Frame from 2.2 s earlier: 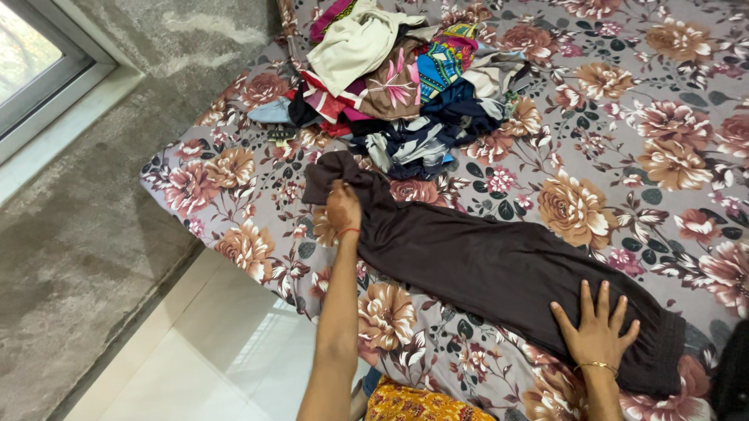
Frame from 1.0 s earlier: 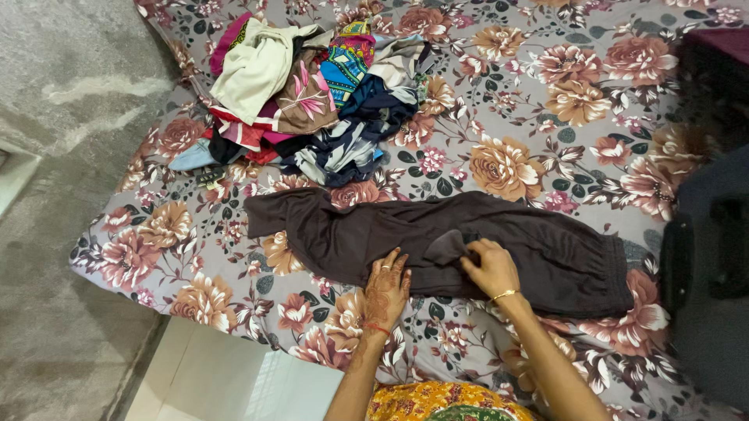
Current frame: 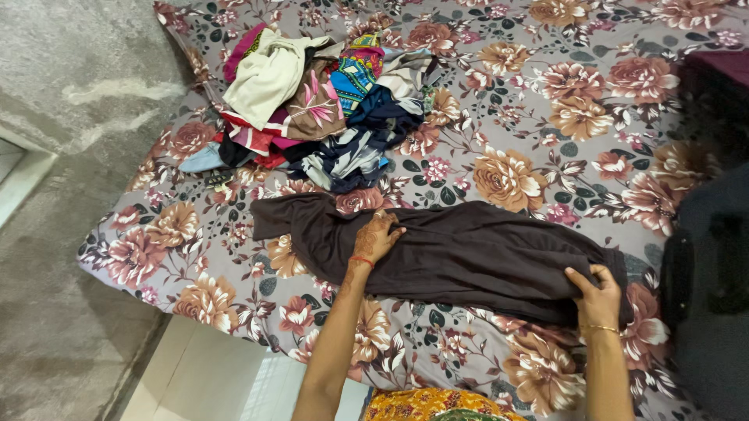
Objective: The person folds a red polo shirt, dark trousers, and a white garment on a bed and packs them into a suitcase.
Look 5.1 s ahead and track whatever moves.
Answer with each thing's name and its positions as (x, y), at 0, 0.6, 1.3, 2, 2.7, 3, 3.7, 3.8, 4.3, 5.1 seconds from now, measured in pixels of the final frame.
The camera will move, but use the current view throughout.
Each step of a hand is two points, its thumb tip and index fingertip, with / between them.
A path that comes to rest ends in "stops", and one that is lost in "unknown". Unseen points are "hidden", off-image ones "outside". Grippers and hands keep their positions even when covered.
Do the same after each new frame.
left hand: (405, 229)/(395, 221) (407, 221)/(396, 214) (418, 291)/(417, 266) (387, 297)/(388, 284) (375, 301)/(375, 289) (377, 290)/(373, 276) (366, 283)/(359, 274) (369, 288)/(367, 272) (366, 289)/(371, 283) (365, 290)/(368, 285)
right hand: (568, 270)/(580, 273) (585, 272)/(598, 256) (565, 284)/(599, 251) (441, 235)/(442, 226) (391, 212)/(394, 207) (390, 219)/(391, 204) (463, 293)/(452, 278) (464, 295)/(456, 281) (468, 297)/(471, 290) (499, 308)/(485, 292)

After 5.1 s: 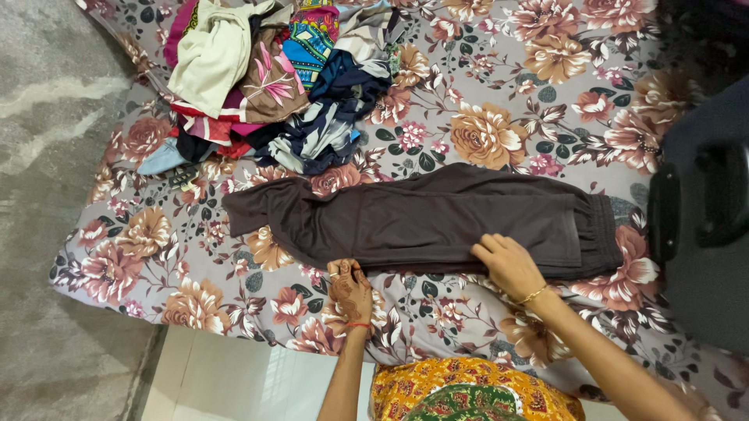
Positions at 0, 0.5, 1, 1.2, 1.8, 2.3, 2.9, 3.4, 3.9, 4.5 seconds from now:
dark brown trousers: (424, 222) (420, 222) (423, 221) (419, 210) (412, 216) (407, 218) (431, 224) (435, 223) (435, 226) (473, 227)
left hand: (355, 269)/(358, 264) (354, 272)/(353, 265) (372, 267)/(371, 257) (436, 225)/(438, 219) (567, 193)/(557, 189) (574, 190)/(575, 178) (401, 221)/(400, 208) (299, 238)/(277, 246) (247, 226)/(255, 212) (422, 267)/(453, 235)
right hand: (491, 266)/(476, 253) (537, 262)/(529, 249) (562, 262)/(571, 233) (565, 259)/(581, 228) (576, 256)/(590, 236) (579, 253)/(582, 245) (489, 228)/(488, 221) (358, 233)/(356, 202) (352, 242)/(370, 198) (474, 172)/(469, 162)

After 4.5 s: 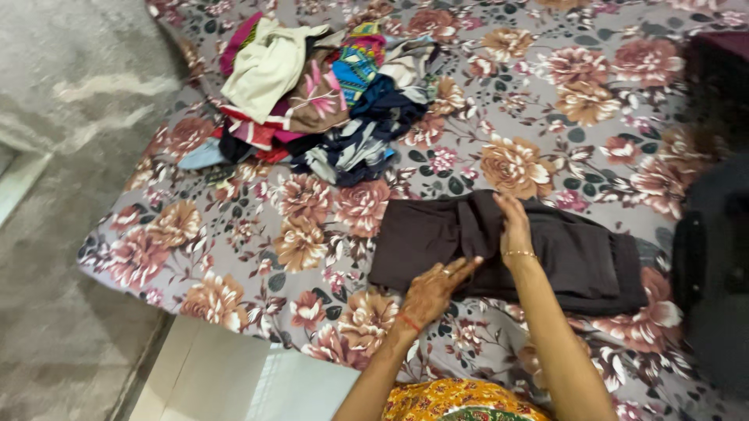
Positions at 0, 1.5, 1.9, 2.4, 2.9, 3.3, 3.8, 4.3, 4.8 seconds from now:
dark brown trousers: (497, 251) (507, 251) (512, 249) (506, 252) (502, 251) (511, 256) (512, 257) (583, 251) (575, 251)
left hand: (444, 284)/(480, 256) (440, 209)/(442, 205) (452, 213)/(454, 198) (408, 239)/(390, 216) (397, 266)/(388, 244) (394, 262)/(400, 249) (400, 249)/(405, 223) (579, 245)/(598, 209) (639, 276)/(641, 242)
right hand: (503, 200)/(498, 190) (587, 261)/(604, 236) (595, 266)/(604, 244) (521, 221)/(527, 203) (480, 194)/(485, 187) (491, 229)/(487, 216) (462, 248)/(487, 226) (524, 248)/(507, 232) (559, 258)/(535, 238)

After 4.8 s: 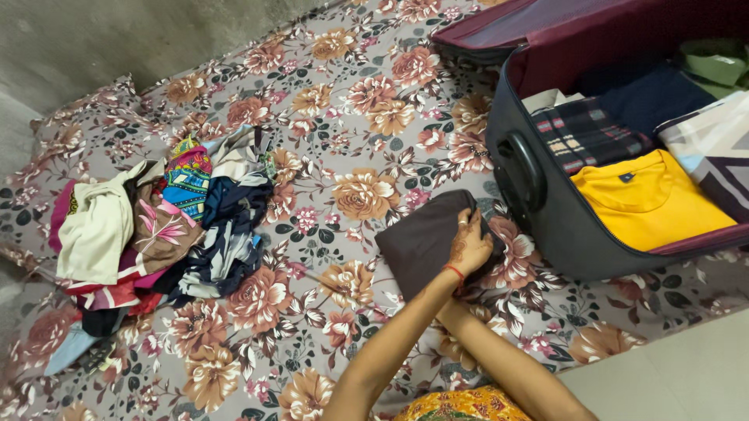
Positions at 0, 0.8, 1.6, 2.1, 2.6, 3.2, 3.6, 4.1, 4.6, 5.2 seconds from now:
dark brown trousers: (435, 243) (442, 241) (435, 246) (441, 254) (439, 255) (438, 265) (516, 195) (615, 91) (569, 121) (570, 113)
left hand: (488, 236)/(476, 209) (456, 280)/(441, 247) (422, 258)/(404, 233) (412, 279)/(389, 250) (413, 286)/(389, 248) (403, 307)/(378, 260) (455, 241)/(425, 174) (588, 118)/(542, 77) (539, 122)/(502, 106) (544, 127)/(508, 111)
right hand: (425, 258)/(402, 251) (490, 269)/(495, 253) (457, 256)/(468, 223) (471, 234)/(472, 222) (470, 240)/(465, 224) (470, 258)/(460, 222) (563, 192)/(552, 140) (664, 88)/(662, 50) (606, 108)/(607, 81) (602, 109)/(606, 80)

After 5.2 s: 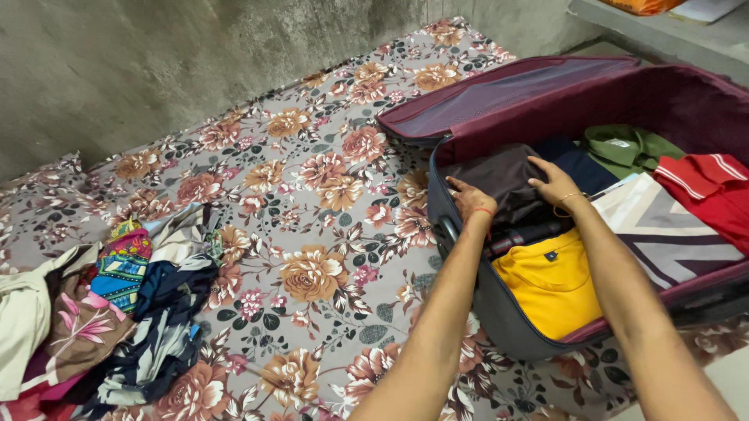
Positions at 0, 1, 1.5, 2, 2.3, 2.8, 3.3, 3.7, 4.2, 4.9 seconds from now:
cream white trousers: (21, 318) (21, 318) (21, 318) (21, 318) (21, 318) (21, 318) (21, 318) (19, 319) (48, 327) (327, 292)
left hand: (480, 197)/(446, 182) (520, 251)/(523, 238) (510, 196)/(503, 169) (388, 176)/(364, 147) (254, 211)/(228, 194) (90, 329)/(36, 329) (40, 353)/outside (12, 358)/outside (76, 349)/(69, 351) (244, 343)/(254, 332)
right hand: (528, 180)/(528, 155) (508, 211)/(511, 179) unknown

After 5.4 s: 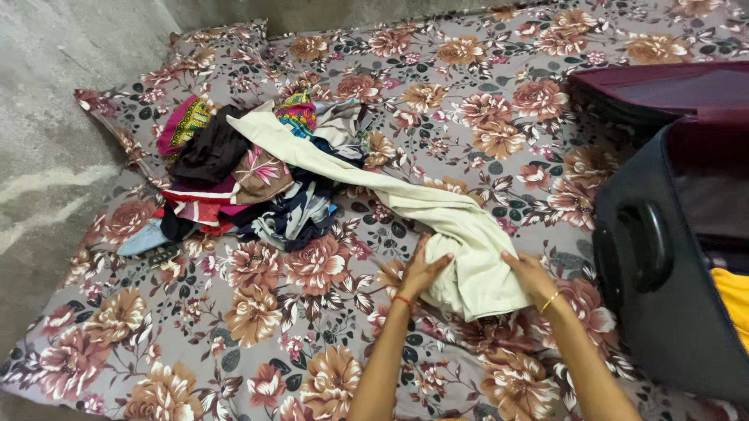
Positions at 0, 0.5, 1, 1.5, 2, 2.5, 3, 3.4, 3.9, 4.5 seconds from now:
cream white trousers: (468, 246) (367, 290) (362, 287) (399, 289) (412, 307) (440, 313) (399, 303) (406, 302) (412, 304) (428, 298)
left hand: (448, 255)/(429, 236) (311, 306)/(325, 296) (294, 356)/(288, 343) (302, 332)/(297, 323) (299, 320)/(303, 313) (283, 302)/(283, 294) (243, 298)/(250, 290) (251, 315)/(243, 303) (274, 329)/(251, 335) (262, 322)/(266, 315)
right hand: (503, 256)/(499, 262) (473, 283)/(476, 291) (397, 244)/(363, 237) (469, 290)/(480, 283) (466, 273)/(474, 242) (583, 284)/(597, 264) (420, 302)/(416, 265) (476, 290)/(470, 284) (470, 302)/(469, 276) (599, 284)/(607, 277)

